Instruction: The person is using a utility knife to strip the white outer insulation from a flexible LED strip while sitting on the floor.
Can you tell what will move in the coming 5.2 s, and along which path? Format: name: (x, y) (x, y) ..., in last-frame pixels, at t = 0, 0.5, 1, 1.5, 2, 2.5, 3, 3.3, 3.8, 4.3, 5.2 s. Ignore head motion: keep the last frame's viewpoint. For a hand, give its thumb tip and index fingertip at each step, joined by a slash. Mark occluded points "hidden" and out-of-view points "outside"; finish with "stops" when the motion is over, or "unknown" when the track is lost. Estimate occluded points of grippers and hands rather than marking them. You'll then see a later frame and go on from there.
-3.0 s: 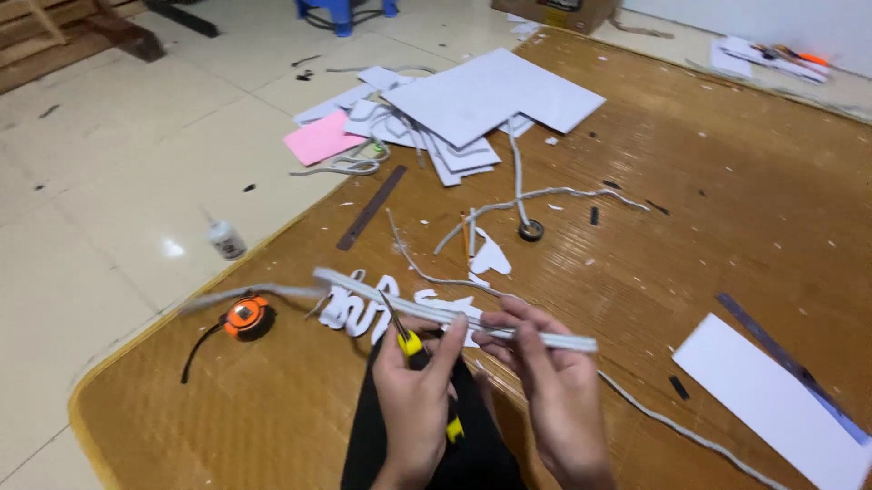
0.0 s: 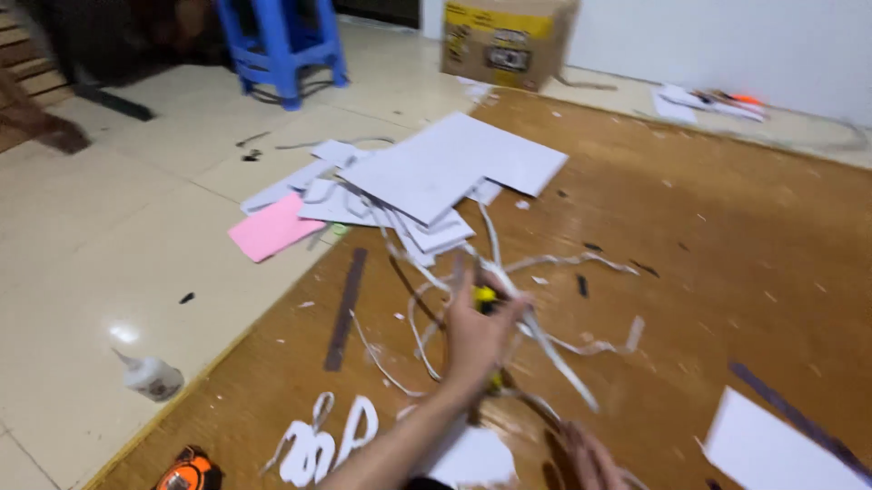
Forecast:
yellow and black utility knife: (488, 327) outside outside outside outside outside outside stops
white flexible LED strip: (511, 293) (646, 437) outside outside outside outside outside outside outside outside outside
curled white insulation strip: (470, 374) outside stops
left hand: (526, 300)/(501, 293) (547, 446)/(558, 461) (499, 458)/(493, 459) (507, 467)/(504, 465) (544, 472)/(529, 475) outside outside outside outside outside outside
right hand: (601, 452)/(582, 429) outside outside outside outside outside outside outside outside outside outside

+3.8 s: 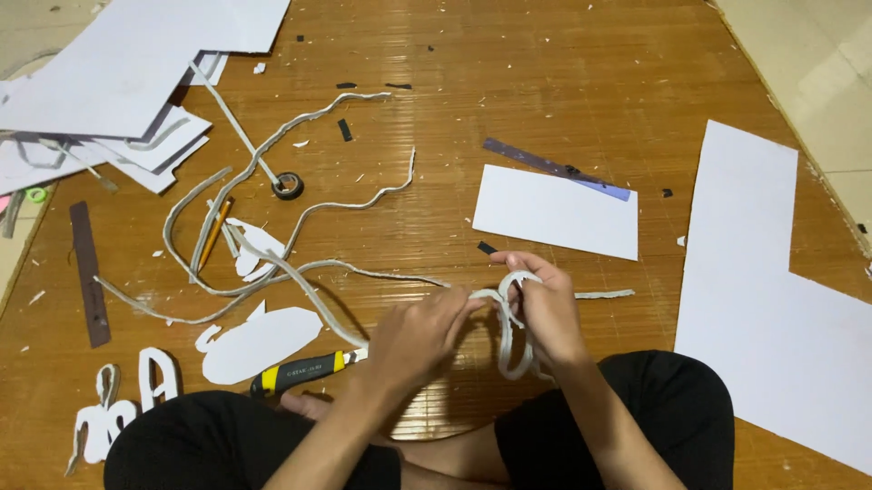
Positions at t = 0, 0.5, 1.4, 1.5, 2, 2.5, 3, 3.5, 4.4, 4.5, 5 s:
white flexible LED strip: (484, 294) (496, 297) (490, 335) (486, 320) (479, 345) (475, 410) (424, 361) (470, 307) (471, 319) (499, 340) (573, 276)
left hand: (479, 308)/(470, 305) (482, 313)/(468, 321) (478, 353)/(496, 339) (495, 363)/(485, 340) (483, 409)/(461, 422) outside/(455, 479) (360, 372)/(381, 371) (487, 335)/(491, 303) (436, 355)/(435, 350) (419, 414)/(439, 400) (351, 362)/(351, 328)
right hand: (515, 262)/(497, 260) (531, 279)/(510, 262) (517, 357)/(511, 323) (509, 385)/(521, 347) (494, 398)/(497, 402) (528, 479)/outside (649, 416)/(633, 443) (526, 427)/(513, 431) (745, 200)/(730, 191) (745, 217)/(740, 203) (777, 245)/(808, 246)

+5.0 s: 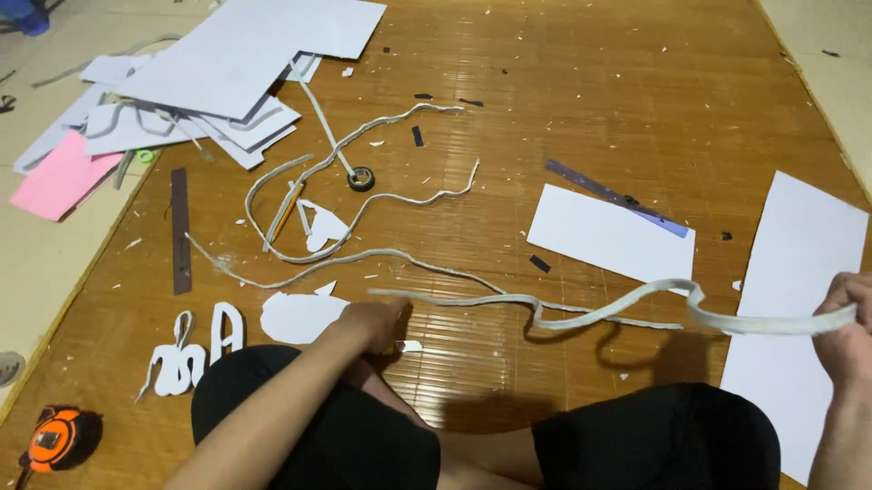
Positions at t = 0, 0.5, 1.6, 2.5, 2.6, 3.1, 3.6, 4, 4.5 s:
white flexible LED strip: (620, 302) (612, 350) (450, 327) (402, 317) (396, 322) (453, 332) (467, 364) (486, 333) (550, 278)
long wavy white insulation strip: (422, 265) (422, 265) (422, 265) (422, 265) (422, 265) (423, 255) (165, 115) (144, 167) (144, 167)
left hand: (396, 351)/(399, 319) (412, 320)/(411, 307) (185, 282)/(189, 287) (153, 275)/(143, 283) (154, 287)/(139, 293) (415, 271)/(415, 251) (169, 126)/(177, 117) (438, 242)/(443, 230) (577, 279)/(580, 267)
right hand: (849, 299)/outside (856, 287)/(871, 269) (667, 345)/(671, 340) (659, 327)/(646, 326) (654, 325)/(633, 329) (698, 337)/(663, 327) (702, 335)/(667, 322) (678, 330)/(651, 310) (573, 322)/(566, 294)

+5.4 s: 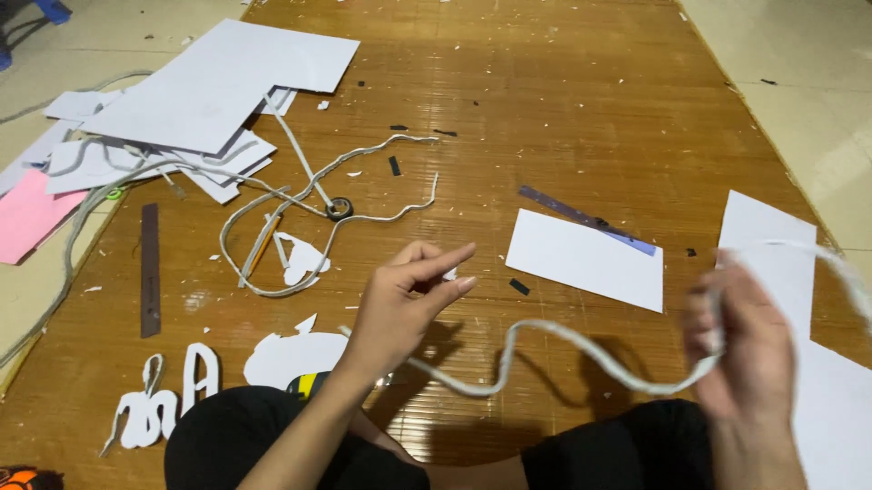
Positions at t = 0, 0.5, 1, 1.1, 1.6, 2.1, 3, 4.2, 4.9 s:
yellow and black utility knife: (319, 384) (344, 372) (356, 355) (373, 352) (429, 305) (482, 372) (465, 374) (457, 380) (453, 386)
white flexible LED strip: (606, 361) (582, 328) (553, 317) (546, 318) (548, 323) (541, 350) (508, 359) (503, 360) (497, 357)
left hand: (467, 282)/(476, 253) (334, 387)/(345, 361) (368, 379)/(365, 355) (383, 365)/(379, 343) (446, 324)/(446, 272) (506, 380)/(497, 298) (500, 386)/(494, 310) (488, 392)/(504, 323) (492, 402)/(503, 325)
right hand: (730, 277)/(719, 257) (711, 314)/(704, 305) (533, 355)/(523, 315) (528, 357)/(520, 331) (544, 334)/(525, 328) (548, 371)/(523, 334) (528, 411)/(516, 372) (514, 409)/(501, 379) (513, 412)/(494, 389)

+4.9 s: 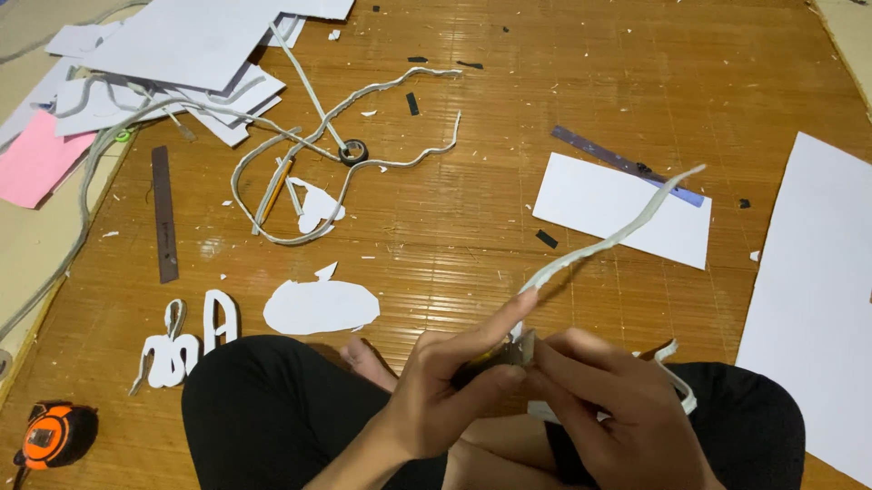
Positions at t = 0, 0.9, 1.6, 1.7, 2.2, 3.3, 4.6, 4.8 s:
yellow and black utility knife: (477, 366) (473, 361) (453, 338) (448, 329) (445, 349) (465, 355) (467, 363) (464, 364)
white flexible LED strip: (525, 333) (514, 329) (497, 317) (489, 307) (483, 307) (515, 302) (503, 312) (506, 310)
left hand: (518, 382)/(533, 300) (517, 375)/(518, 282) (505, 328)/(502, 303) (495, 312)/(498, 315) (472, 293)/(495, 293) (507, 359)/(507, 262) (501, 380)/(491, 273) (502, 384)/(497, 268)
right hand: (540, 392)/(519, 368) (533, 388)/(515, 369) (515, 367)/(508, 354) (505, 361)/(504, 349) (516, 356)/(495, 360) (542, 385)/(511, 367) (540, 404)/(518, 345) (543, 402)/(516, 345)

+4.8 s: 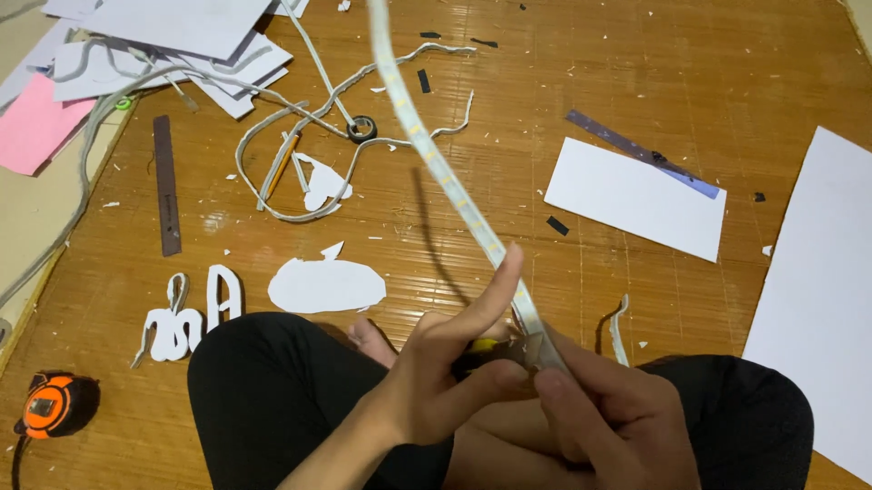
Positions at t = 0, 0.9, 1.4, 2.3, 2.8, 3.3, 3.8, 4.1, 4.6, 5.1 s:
yellow and black utility knife: (477, 354) (485, 352) (479, 356) (484, 347) (478, 344) (472, 337) (471, 343) (468, 341) (438, 318) (425, 321)
white flexible LED strip: (520, 299) (526, 306) (523, 308) (528, 300) (523, 300) (517, 296) (526, 303) (519, 300) (505, 296) (479, 304)
left hand: (515, 376)/(514, 256) (514, 371)/(527, 270) (514, 387)/(522, 286) (528, 351)/(538, 272) (518, 360)/(514, 261) (507, 347)/(518, 264) (513, 363)/(519, 267) (510, 359)/(527, 276) (481, 331)/(472, 235) (470, 288)/(470, 236)
right hand: (554, 395)/(528, 336) (552, 394)/(526, 330) (553, 399)/(526, 335) (551, 372)/(524, 319) (552, 383)/(522, 325) (555, 394)/(524, 329) (563, 389)/(528, 330) (556, 393)/(520, 332) (568, 329)/(494, 329) (511, 323)/(483, 344)

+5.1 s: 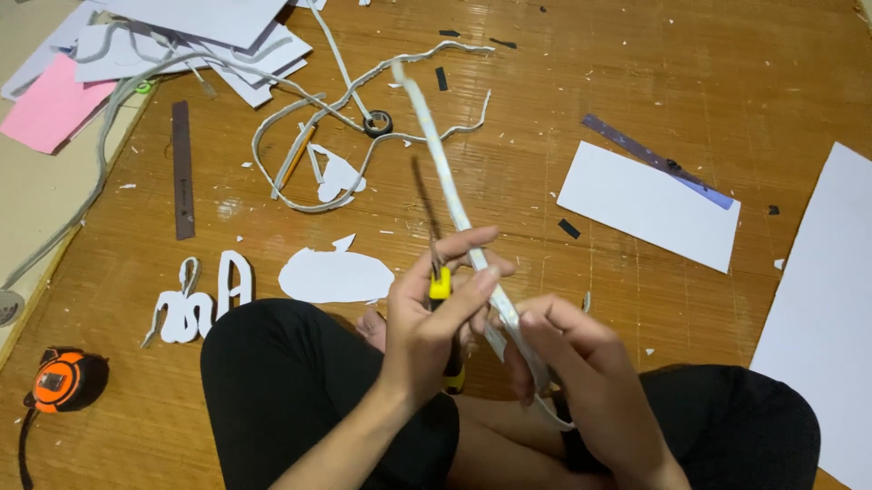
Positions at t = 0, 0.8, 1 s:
yellow and black utility knife: (444, 313) (487, 333) (487, 333)
white flexible LED strip: (499, 299) (539, 272) (537, 270)
left hand: (491, 282)/(492, 232) (524, 338)/(518, 237) (524, 340)/(519, 242)
right hand: (529, 320)/(500, 340) (555, 341)/(542, 293) (559, 347)/(543, 293)

